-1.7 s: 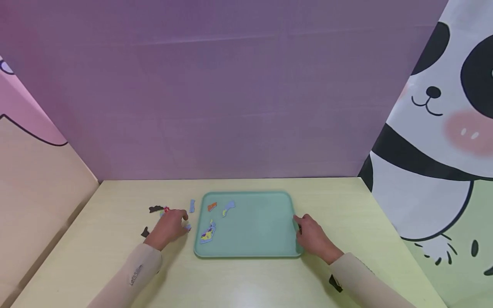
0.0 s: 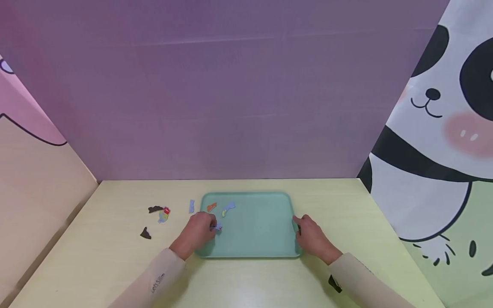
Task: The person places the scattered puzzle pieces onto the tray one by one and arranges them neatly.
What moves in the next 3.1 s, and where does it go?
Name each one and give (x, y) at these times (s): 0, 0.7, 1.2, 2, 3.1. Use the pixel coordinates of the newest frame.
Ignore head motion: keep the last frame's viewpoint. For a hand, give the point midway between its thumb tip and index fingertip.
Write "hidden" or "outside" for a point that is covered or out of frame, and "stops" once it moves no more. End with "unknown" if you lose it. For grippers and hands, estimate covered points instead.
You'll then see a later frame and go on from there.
blue puzzle piece with pink spot: (217, 227) (229, 232) stops
narrow plain blue puzzle piece: (192, 206) (192, 206) (192, 206) (192, 206) (200, 199)
left hand: (225, 226) (236, 230) (233, 225) (202, 207) (210, 201)

